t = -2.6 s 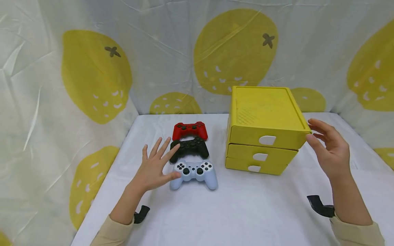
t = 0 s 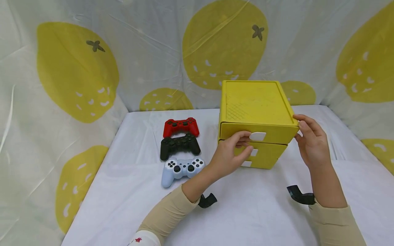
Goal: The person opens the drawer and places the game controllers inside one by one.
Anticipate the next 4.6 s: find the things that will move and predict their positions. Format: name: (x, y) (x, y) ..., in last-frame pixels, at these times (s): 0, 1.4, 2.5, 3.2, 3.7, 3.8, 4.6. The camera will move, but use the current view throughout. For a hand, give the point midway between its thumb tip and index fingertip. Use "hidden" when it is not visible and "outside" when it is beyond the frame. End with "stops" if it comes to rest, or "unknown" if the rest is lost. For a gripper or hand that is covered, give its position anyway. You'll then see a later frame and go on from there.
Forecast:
yellow drawer with white handle: (258, 133) (262, 150) (265, 162) (265, 165) stops
left hand: (256, 142) (260, 161) (261, 172) (257, 180) (207, 155) (199, 148) (167, 122)

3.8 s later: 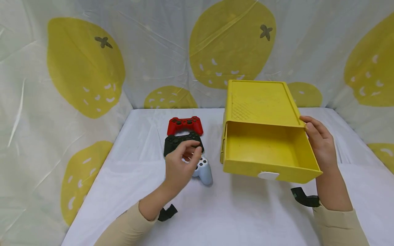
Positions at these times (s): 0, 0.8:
left hand: (204, 146) (171, 120)

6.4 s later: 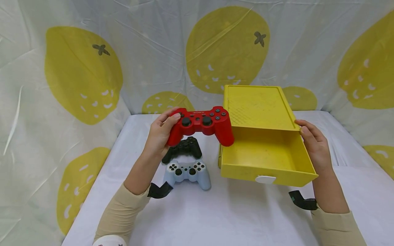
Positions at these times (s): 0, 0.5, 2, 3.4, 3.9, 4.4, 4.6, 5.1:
red game controller: (199, 122) (223, 130) (265, 145) (273, 151) (269, 152) stops
left hand: (182, 111) (206, 115) (257, 126) (254, 143) (248, 150) (249, 150) (251, 145) (259, 175)

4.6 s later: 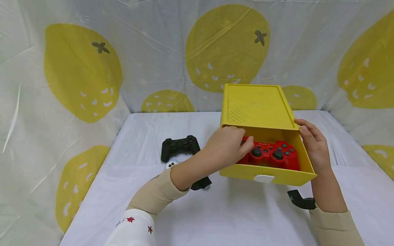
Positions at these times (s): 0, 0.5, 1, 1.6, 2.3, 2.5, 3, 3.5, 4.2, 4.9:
yellow drawer with white handle: (266, 171) (266, 171) (266, 171) (266, 171) (265, 164) (264, 160) (262, 152) (261, 147) (260, 140) (259, 136)
left hand: (250, 145) (257, 174) (258, 180) (264, 180) (262, 171) (262, 167) (260, 159) (260, 154) (259, 145) (258, 141)

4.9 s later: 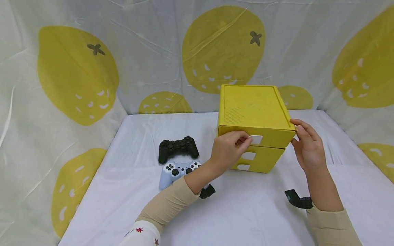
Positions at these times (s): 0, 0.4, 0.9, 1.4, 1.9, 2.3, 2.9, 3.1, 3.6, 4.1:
yellow drawer with white handle: (251, 154) (251, 154) (251, 154) (250, 153) (251, 153) (251, 154) (252, 158) (252, 160) (252, 165) (252, 168)
left hand: (255, 141) (255, 140) (248, 150) (249, 156) (250, 156) (250, 156) (251, 162) (252, 164) (252, 170) (252, 174)

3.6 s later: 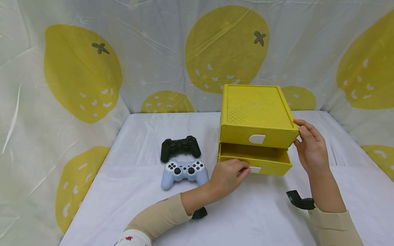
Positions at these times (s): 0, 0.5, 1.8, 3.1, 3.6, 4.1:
yellow drawer with white handle: (254, 165) (254, 169) (256, 180) (257, 185) stops
left hand: (254, 170) (254, 174) (255, 188) (227, 177) (186, 150) (167, 143)

